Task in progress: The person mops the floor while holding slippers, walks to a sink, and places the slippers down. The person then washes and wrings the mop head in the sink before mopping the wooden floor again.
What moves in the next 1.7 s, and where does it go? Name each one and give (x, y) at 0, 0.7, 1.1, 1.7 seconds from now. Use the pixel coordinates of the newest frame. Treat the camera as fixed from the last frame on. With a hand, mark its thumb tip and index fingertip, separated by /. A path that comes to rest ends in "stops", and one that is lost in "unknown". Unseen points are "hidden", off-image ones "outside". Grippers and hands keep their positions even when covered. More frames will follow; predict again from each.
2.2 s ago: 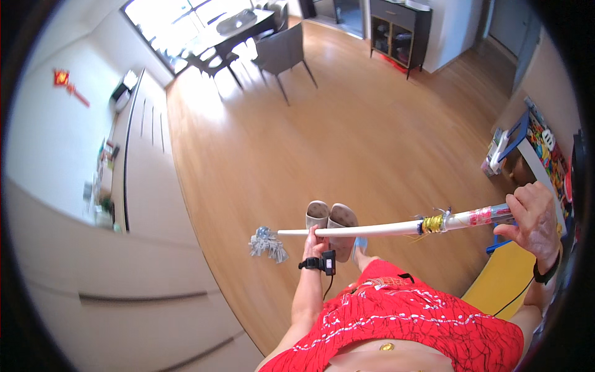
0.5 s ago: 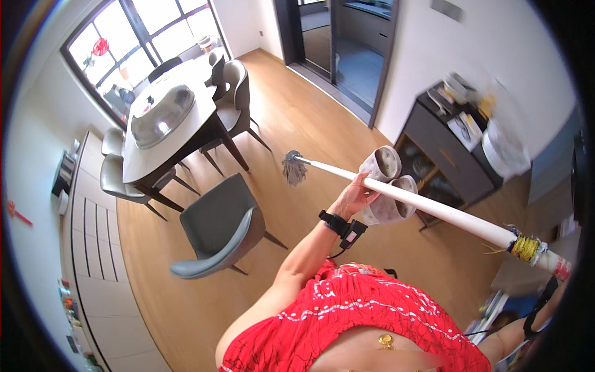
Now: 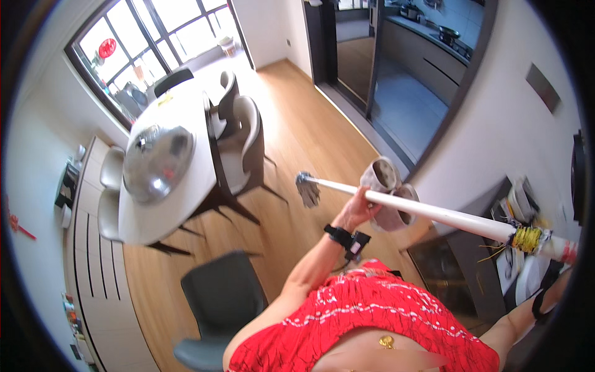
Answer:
string mop with white handle: (409, 206) (327, 56) (299, 33) (260, 25)
pair of grey slippers: (390, 194) (329, 84) (301, 59) (263, 43)
left hand: (371, 184)/(377, 189) (317, 79)/(321, 82) (287, 57)/(291, 60) (254, 43)/(257, 44)

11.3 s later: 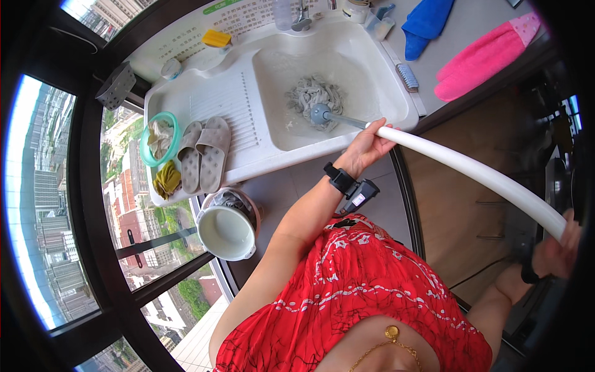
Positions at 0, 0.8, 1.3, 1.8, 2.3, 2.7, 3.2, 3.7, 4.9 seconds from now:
string mop with white handle: (414, 142) (419, 137) (429, 130) (425, 162) (411, 154) (400, 147) (400, 149) (431, 145) (390, 143)
left hand: (373, 112)/(377, 118) (374, 106)/(375, 110) (390, 90)/(394, 92) (379, 119)/(381, 124) (361, 113)/(362, 118) (352, 105)/(353, 111) (363, 115)/(364, 121) (389, 99)/(393, 98) (360, 115)/(362, 118)

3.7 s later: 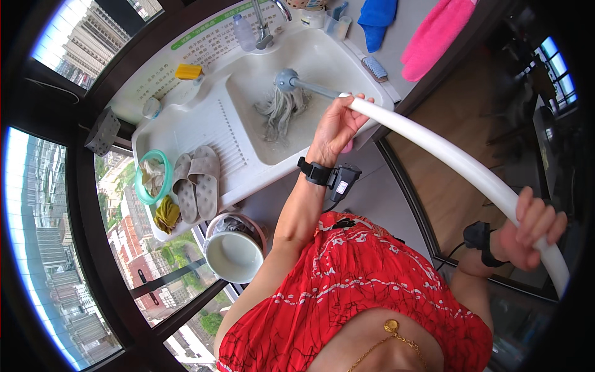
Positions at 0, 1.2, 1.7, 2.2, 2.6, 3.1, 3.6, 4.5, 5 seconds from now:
string mop with white handle: (395, 121) (365, 132) (363, 135) (358, 125) (385, 128) (412, 118) (377, 133) (373, 131) (398, 108)
left hand: (354, 90)/(358, 88) (337, 113)/(340, 115) (331, 108)/(335, 113) (324, 103)/(327, 109) (343, 109)/(348, 114) (379, 103)/(376, 96) (330, 103)/(336, 109) (338, 108)/(337, 115) (349, 83)/(348, 77)
right hand: (532, 279)/(550, 253) (454, 195)/(464, 187) (439, 172)/(448, 167) (426, 171)/(437, 166) (479, 148)/(479, 146) (526, 286)/(545, 273) (449, 178)/(460, 172) (471, 178)/(484, 159) unknown

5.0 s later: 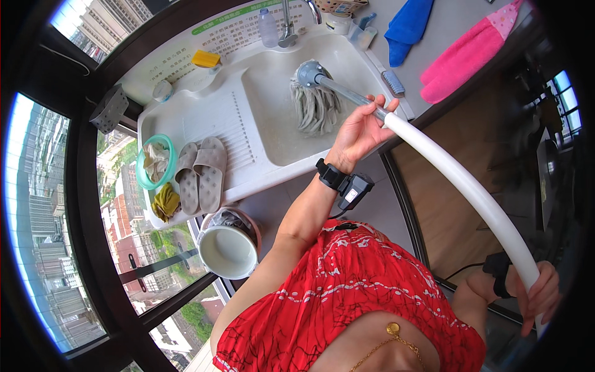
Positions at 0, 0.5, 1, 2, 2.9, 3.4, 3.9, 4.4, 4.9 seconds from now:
string mop with white handle: (418, 141) (382, 160) (381, 146) (390, 108) (330, 58) (323, 61) (330, 60) (333, 64) (358, 67)
pair of grey slippers: (201, 176) (201, 176) (201, 176) (201, 176) (201, 176) (196, 172) (201, 175) (195, 202) (186, 191)
left hand: (373, 106)/(373, 100) (344, 125)/(349, 129) (344, 119)/(350, 126) (355, 111)/(346, 97) (243, 153)/(239, 142) (200, 160)/(192, 147) (196, 170)/(196, 171) (182, 201)/(184, 203) (183, 199)/(175, 201)

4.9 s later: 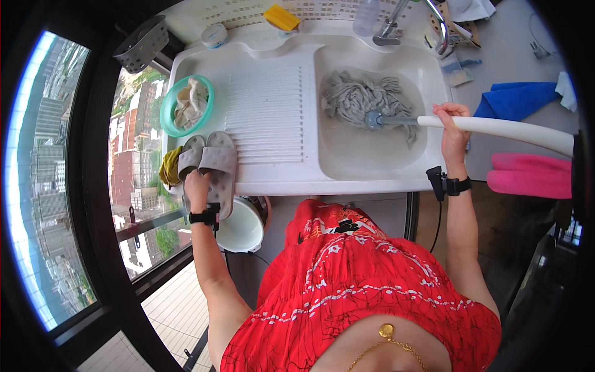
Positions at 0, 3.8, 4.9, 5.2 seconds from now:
string mop with white handle: (444, 122) (376, 24) (363, 22) (398, 65)
left hand: (202, 177)/(193, 177) (265, 80)/(263, 80) (328, 137)/(330, 129) (299, 113)/(304, 112)

